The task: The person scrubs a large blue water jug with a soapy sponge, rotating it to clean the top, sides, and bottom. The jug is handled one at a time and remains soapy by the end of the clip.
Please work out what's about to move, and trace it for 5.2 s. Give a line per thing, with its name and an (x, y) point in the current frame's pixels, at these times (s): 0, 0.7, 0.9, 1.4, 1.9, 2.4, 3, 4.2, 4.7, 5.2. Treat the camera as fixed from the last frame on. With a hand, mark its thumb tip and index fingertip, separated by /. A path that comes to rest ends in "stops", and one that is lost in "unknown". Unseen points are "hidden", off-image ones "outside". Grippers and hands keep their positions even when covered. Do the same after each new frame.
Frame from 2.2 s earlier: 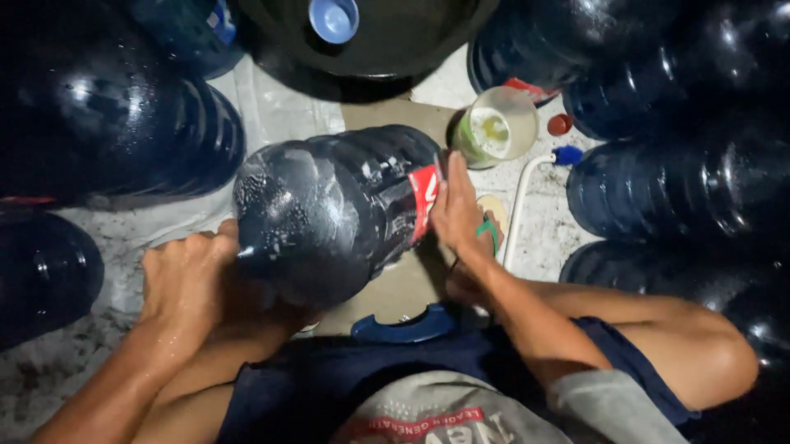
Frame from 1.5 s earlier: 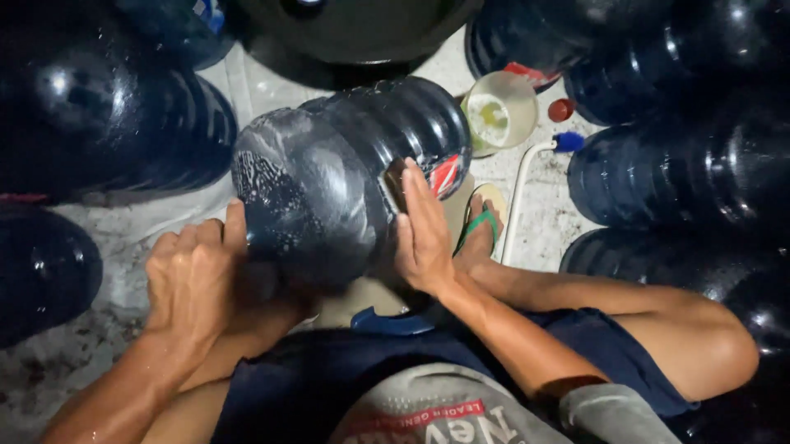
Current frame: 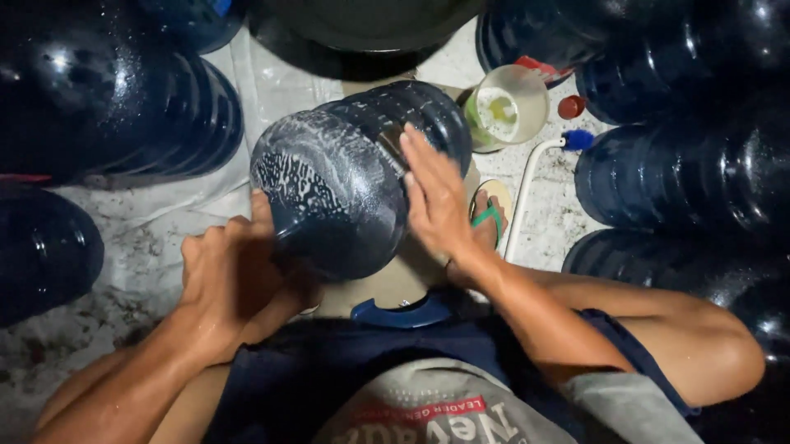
large blue water jug with red label: (358, 176) (366, 192) (367, 194) (369, 188) (368, 163) (326, 159) (350, 176) (347, 194) (356, 184) (364, 191)
small brown scrub brush: (395, 146) (403, 148) (419, 135) (445, 162) (418, 132) (412, 152) (422, 137) (375, 148) (403, 122) (424, 118)
left hand: (317, 285)/(250, 183) (300, 275)/(266, 196) (307, 273)/(268, 192) (318, 289)/(265, 197) (322, 256)/(264, 181) (232, 255)/(216, 186) (318, 283)/(253, 178) (312, 289)/(260, 250) (282, 268)/(258, 205) (291, 240)/(281, 208)
right hand: (412, 170)/(409, 133) (422, 165)/(415, 130) (428, 162)/(419, 130) (448, 193)/(453, 159) (433, 178)/(434, 140) (417, 187)/(423, 153) (431, 167)/(433, 132) (402, 175)/(390, 140) (422, 155)/(412, 120) (438, 150)/(430, 115)

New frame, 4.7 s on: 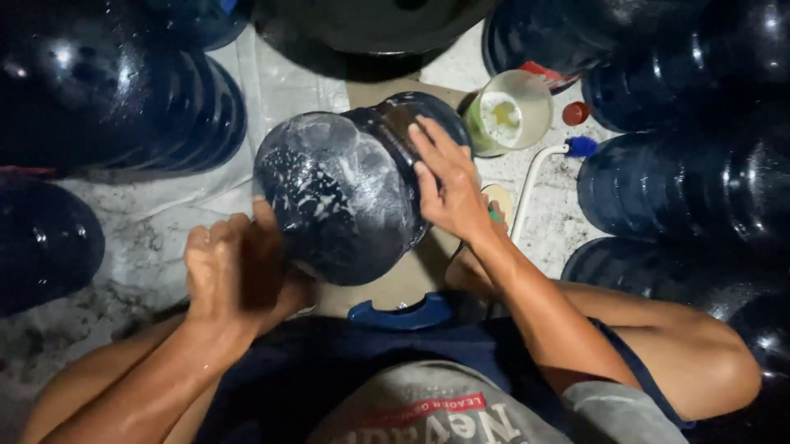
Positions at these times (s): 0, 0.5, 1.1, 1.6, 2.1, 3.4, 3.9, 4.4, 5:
large blue water jug with red label: (355, 187) (364, 195) (366, 193) (356, 212) (358, 182) (350, 209) (352, 215) (363, 217) (350, 210)
small brown scrub brush: (405, 127) (427, 123) (437, 190) (445, 156) (425, 150) (436, 165) (446, 166) (410, 199) (427, 184)
left hand: (279, 269)/(257, 205) (288, 241)/(279, 209) (285, 220)/(280, 235) (307, 303)/(252, 255) (332, 286)/(248, 208) (292, 283)/(260, 248) (275, 282)/(254, 238) (290, 284)/(257, 241) (284, 298)/(256, 277)
right hand: (423, 161)/(415, 125) (440, 156)/(433, 121) (435, 228)/(439, 194) (452, 192)/(452, 160) (438, 186)/(436, 153) (450, 185)/(454, 154) (448, 195)/(450, 161) (430, 229)/(428, 193) (431, 223)/(437, 188)

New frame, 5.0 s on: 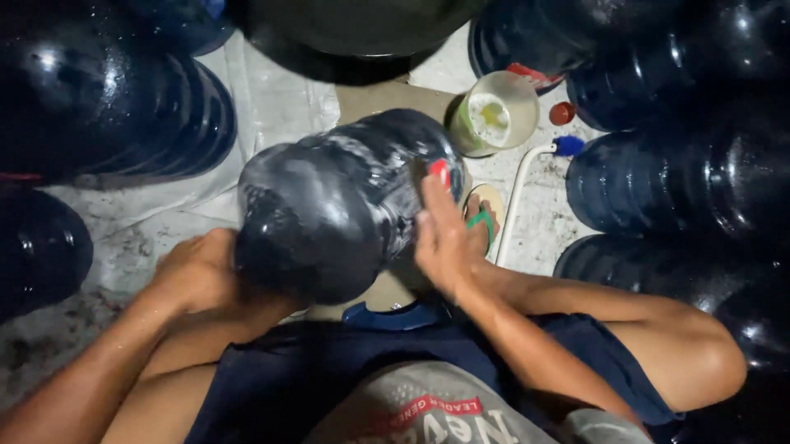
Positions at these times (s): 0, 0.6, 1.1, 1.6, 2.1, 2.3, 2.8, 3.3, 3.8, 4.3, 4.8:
large blue water jug with red label: (343, 206) (335, 160) (328, 159) (326, 156) (326, 161) (330, 158) (344, 176) (342, 178) (342, 173) (345, 170) (353, 179)
small brown scrub brush: (418, 179) (426, 184) (381, 244) (472, 170) (480, 109) (486, 117) (368, 136) (402, 226) (416, 212) (371, 87) (439, 177)
left hand: (280, 294)/(251, 275) (315, 257)/(241, 221) (257, 253)/(229, 207) (252, 255)/(219, 175) (260, 271)/(218, 173) (255, 256)/(232, 192) (284, 265)/(247, 178) (288, 271)/(250, 214) (305, 262)/(250, 231) (321, 276)/(237, 214) (308, 271)/(238, 212)
right hand: (424, 217)/(429, 183) (430, 195)/(439, 168) (379, 262)/(380, 228) (484, 207)/(471, 153) (475, 125)/(474, 113) (477, 134)/(486, 91) (383, 156)/(377, 123) (406, 245)/(412, 209) (422, 237)/(426, 200) (373, 105)/(362, 78) (437, 190)/(447, 161)

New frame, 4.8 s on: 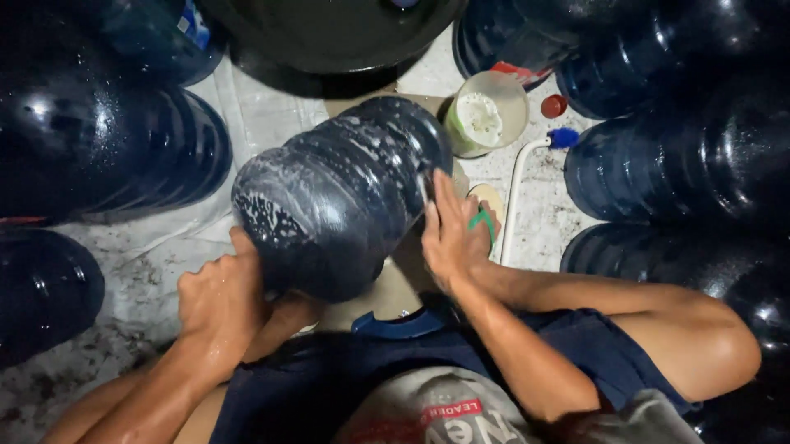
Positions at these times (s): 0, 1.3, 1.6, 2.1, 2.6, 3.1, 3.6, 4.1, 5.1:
large blue water jug with red label: (342, 197) (361, 228) (349, 220) (330, 200) (332, 209) (342, 211) (340, 235) (365, 238) (363, 235)
small brown scrub brush: (427, 187) (387, 127) (453, 165) (393, 128) (426, 131) (428, 213) (348, 143) (375, 147) (399, 134)
left hand: (305, 293)/(231, 241) (303, 301)/(262, 251) (296, 309)/(262, 263) (295, 301)/(243, 215) (304, 316)/(248, 244) (296, 306)/(249, 210) (279, 288)/(254, 227) (299, 305)/(276, 228) (310, 331)/(253, 240)
right hand: (426, 201)/(435, 170) (393, 124)/(398, 120) (456, 175)/(454, 149) (398, 142)/(387, 116) (427, 150)/(414, 123) (434, 232)/(439, 198) (360, 153)/(359, 135) (380, 159)/(377, 156) (415, 138)/(410, 127)

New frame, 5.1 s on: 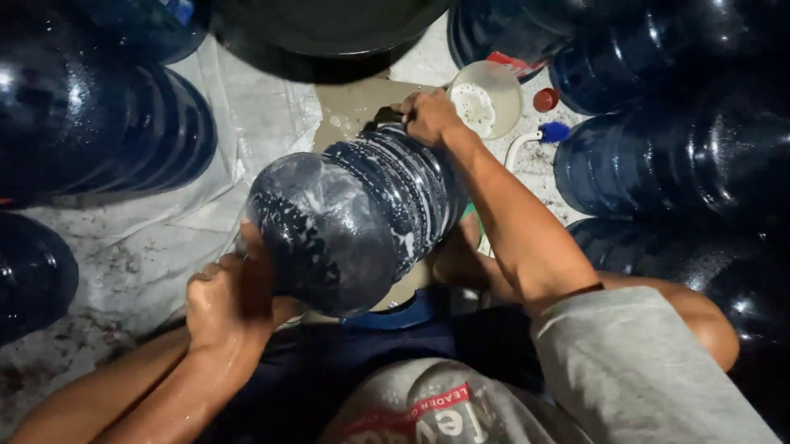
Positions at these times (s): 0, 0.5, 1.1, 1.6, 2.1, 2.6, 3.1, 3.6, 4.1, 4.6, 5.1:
large blue water jug with red label: (355, 220) (342, 198) (396, 120) (389, 132) (383, 132) (384, 134) (394, 136) (396, 146) (399, 125) (388, 110) (368, 100)
small brown scrub brush: (393, 117) (464, 197) (508, 17) (405, 58) (439, 47) (425, 85) (404, 77) (413, 79) (406, 161) (499, 108) (479, 161)
left hand: (299, 316)/(241, 222) (300, 304)/(240, 260) (253, 229)/(254, 204) (256, 168)/(251, 153) (402, 215)/(335, 73) (397, 239)/(334, 84) (398, 232)/(324, 60) (365, 232)/(295, 42) (361, 201)/(340, 55) (356, 155)/(317, 26) (333, 105)/outside
right hand: (410, 123)/(405, 111) (451, 217)/(467, 192) (528, 45)/outside (434, 85)/(398, 39) (464, 86)/(446, 64) (448, 123)/(429, 86) (459, 113)/(411, 49) (439, 127)/(378, 96) (426, 154)/(418, 146) (500, 129)/(517, 143) (491, 144)/(489, 154)

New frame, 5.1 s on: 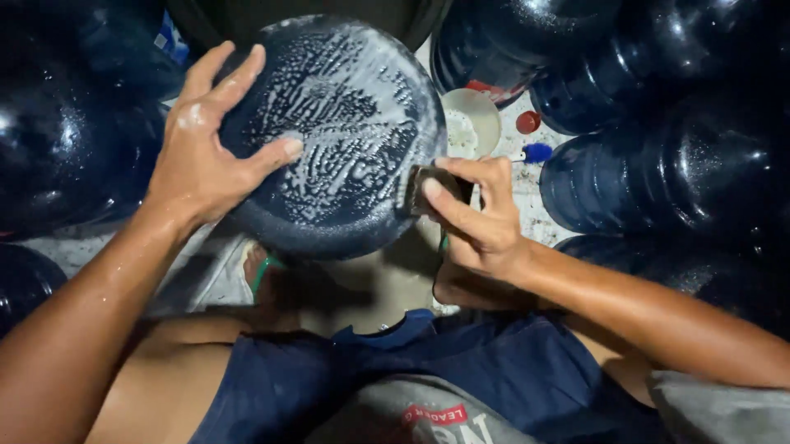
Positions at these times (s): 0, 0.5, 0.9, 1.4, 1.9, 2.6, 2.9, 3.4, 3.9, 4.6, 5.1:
large blue water jug with red label: (331, 138) (322, 125) (310, 136) (288, 146) (285, 142) (281, 141) (271, 138) (265, 138) (271, 145) (263, 144) (261, 163)
small brown scrub brush: (434, 191) (445, 108) (448, 112) (395, 135) (420, 136) (394, 87) (392, 92) (382, 84) (339, 180) (399, 147) (337, 165)
left hand: (298, 144)/(266, 53) (282, 129)/(284, 55) (316, 147)/(287, 54) (335, 158)/(290, 55) (359, 138)/(300, 50) (337, 169)/(317, 67) (335, 162)/(333, 77) (320, 156)/(333, 91) (317, 171)/(344, 114) (308, 150)/(333, 95) (284, 159)/(331, 137)
right hand: (444, 175)/(444, 185) (441, 139)/(452, 88) (436, 152)/(439, 102) (424, 159)/(422, 102) (413, 164)/(430, 102) (398, 116)/(394, 91) (408, 140)/(398, 86) (412, 140)/(377, 94) (407, 210)/(337, 162) (389, 185)/(407, 124) (373, 139)/(350, 138)

